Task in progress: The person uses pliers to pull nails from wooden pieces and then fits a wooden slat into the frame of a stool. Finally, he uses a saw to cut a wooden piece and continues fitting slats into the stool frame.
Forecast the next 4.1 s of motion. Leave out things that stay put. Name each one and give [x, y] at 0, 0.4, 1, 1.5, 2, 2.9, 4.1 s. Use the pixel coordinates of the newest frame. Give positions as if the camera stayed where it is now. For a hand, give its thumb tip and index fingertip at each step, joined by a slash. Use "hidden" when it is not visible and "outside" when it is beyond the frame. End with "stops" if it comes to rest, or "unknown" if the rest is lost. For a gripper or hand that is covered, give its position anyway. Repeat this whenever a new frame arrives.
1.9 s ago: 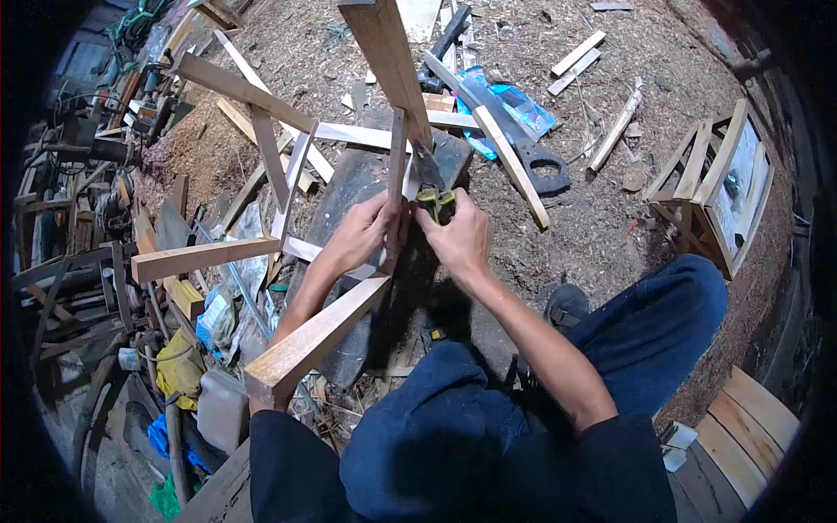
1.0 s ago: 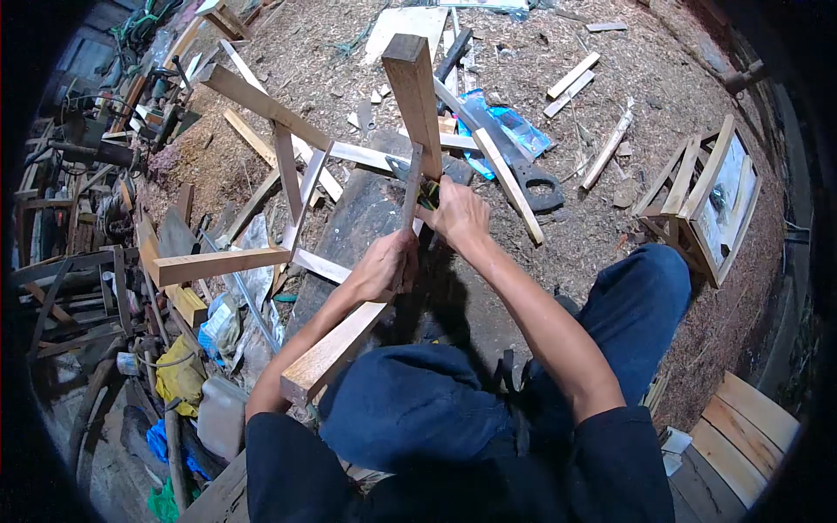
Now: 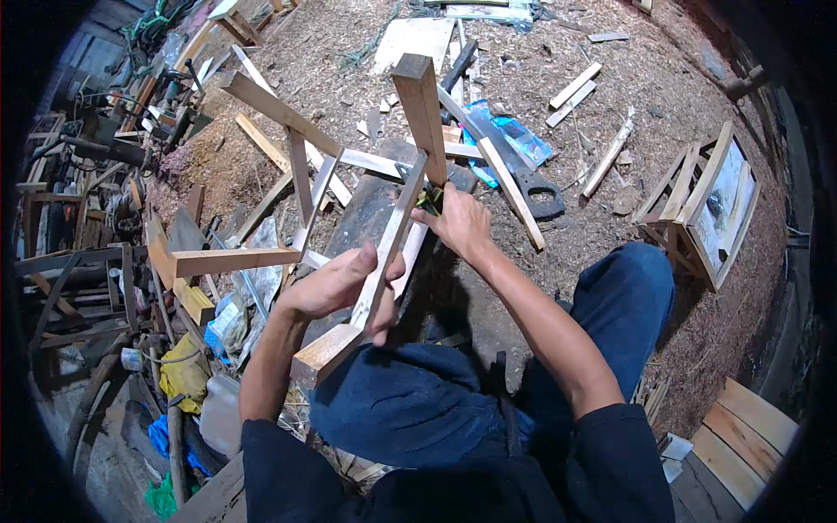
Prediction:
wooden stool frame: [348, 218] [348, 218] [352, 207] [349, 209] [352, 199] stops
pliers with green-yellow handles: [426, 195] [429, 207] [442, 176] [432, 181] [500, 198] [716, 230] [737, 238]
short wooden slat with nails: [391, 239] [393, 236] [354, 210] [362, 232] [383, 251] [685, 214] [720, 232]
left hand: [364, 236]/[390, 283] [402, 269]/[408, 248] [324, 261]/[335, 217] [313, 267]/[330, 232] [333, 302]/[348, 260] [680, 226]/[669, 204] [681, 210]/[680, 200]
right hand: [408, 217]/[449, 199] [420, 227]/[447, 210] [443, 199]/[443, 146] [458, 174]/[445, 149] [525, 211]/[531, 178] [724, 247]/[727, 242] [741, 238]/[749, 234]

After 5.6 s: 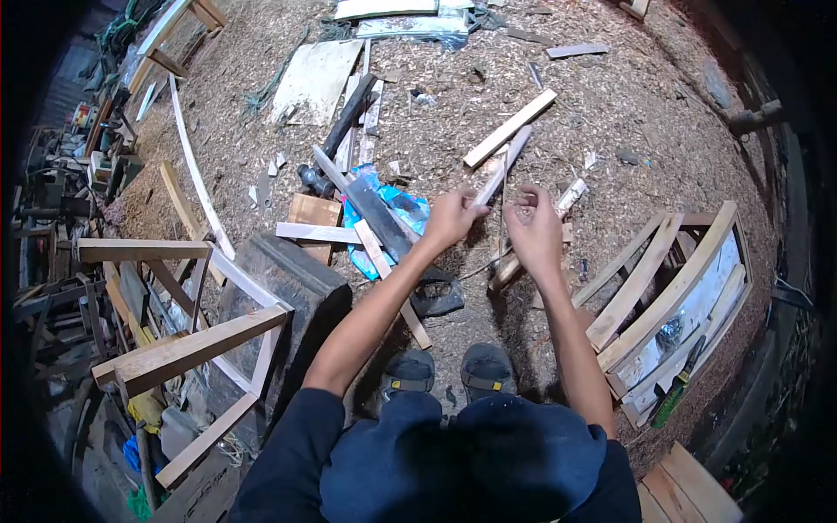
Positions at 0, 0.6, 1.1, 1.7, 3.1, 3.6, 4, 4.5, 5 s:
pale flat wooden slat: [501, 170] [478, 229] [423, 257] [394, 300] [232, 418] [219, 372] [221, 372] [224, 367] [227, 364]
hand saw with black handle: [392, 238] [392, 238] [392, 238] [408, 247] [232, 229] [244, 238] [252, 244] stops
left hand: [479, 203]/[465, 185] [454, 248]/[456, 237] [426, 248]/[420, 239] [395, 288]/[389, 285] [242, 438]/[234, 430] [221, 396]/[204, 378] [221, 395]/[211, 380] [226, 392]/[218, 380] [228, 389]/[219, 377]
right hand: [507, 210]/[524, 194] [470, 246]/[476, 230] [442, 270]/[446, 264] [427, 317]/[425, 299] [207, 359]/[200, 323] [216, 357]/[207, 320] [217, 353]/[208, 320] [222, 351]/[205, 317] [222, 348]/[202, 316]

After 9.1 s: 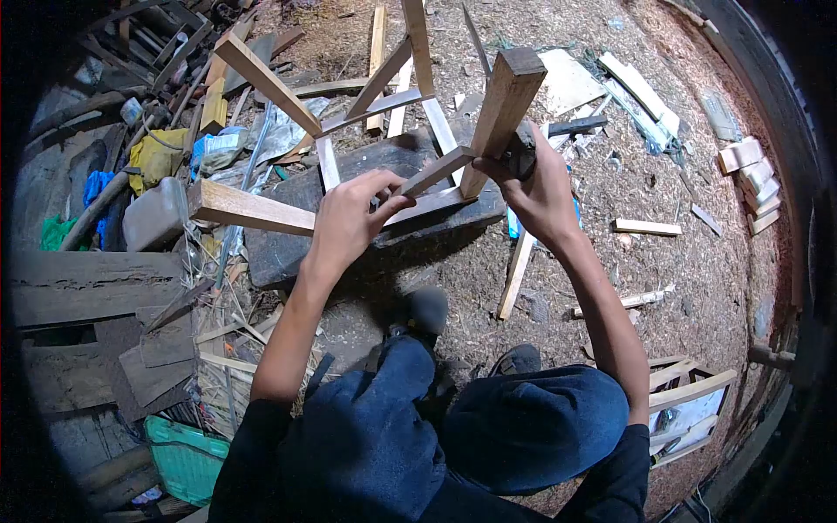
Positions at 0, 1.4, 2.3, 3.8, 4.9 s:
wooden stool frame: [387, 150] [514, 113] [652, 243] [636, 247] [636, 247]
pale flat wooden slat: [424, 179] [559, 166] [640, 270] [411, 167] [436, 154]
hand saw with black handle: [514, 128] [664, 138] [696, 301] [461, 141] [445, 106]
left hand: [407, 204]/[401, 185] [513, 177]/[530, 158] [621, 261]/[632, 255] [421, 106]/[414, 113] [423, 122]/[421, 144]
right hand: [488, 171]/[508, 122] [621, 184]/[644, 166] [671, 298]/[681, 305] [459, 167]/[469, 182] [446, 127]/[456, 140]

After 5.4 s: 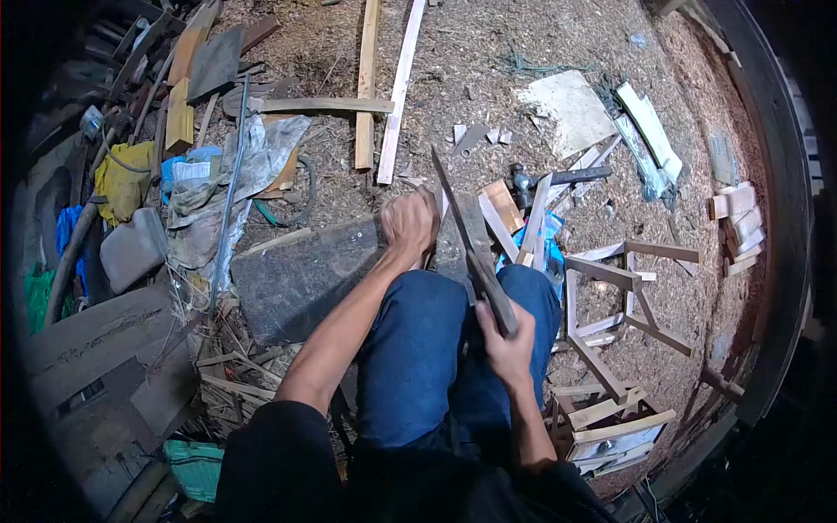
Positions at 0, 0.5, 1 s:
hand saw with black handle: [473, 258] [458, 218] [456, 205]
right hand: [474, 290]/[478, 293] [468, 259]/[473, 257] [455, 245]/[461, 247]

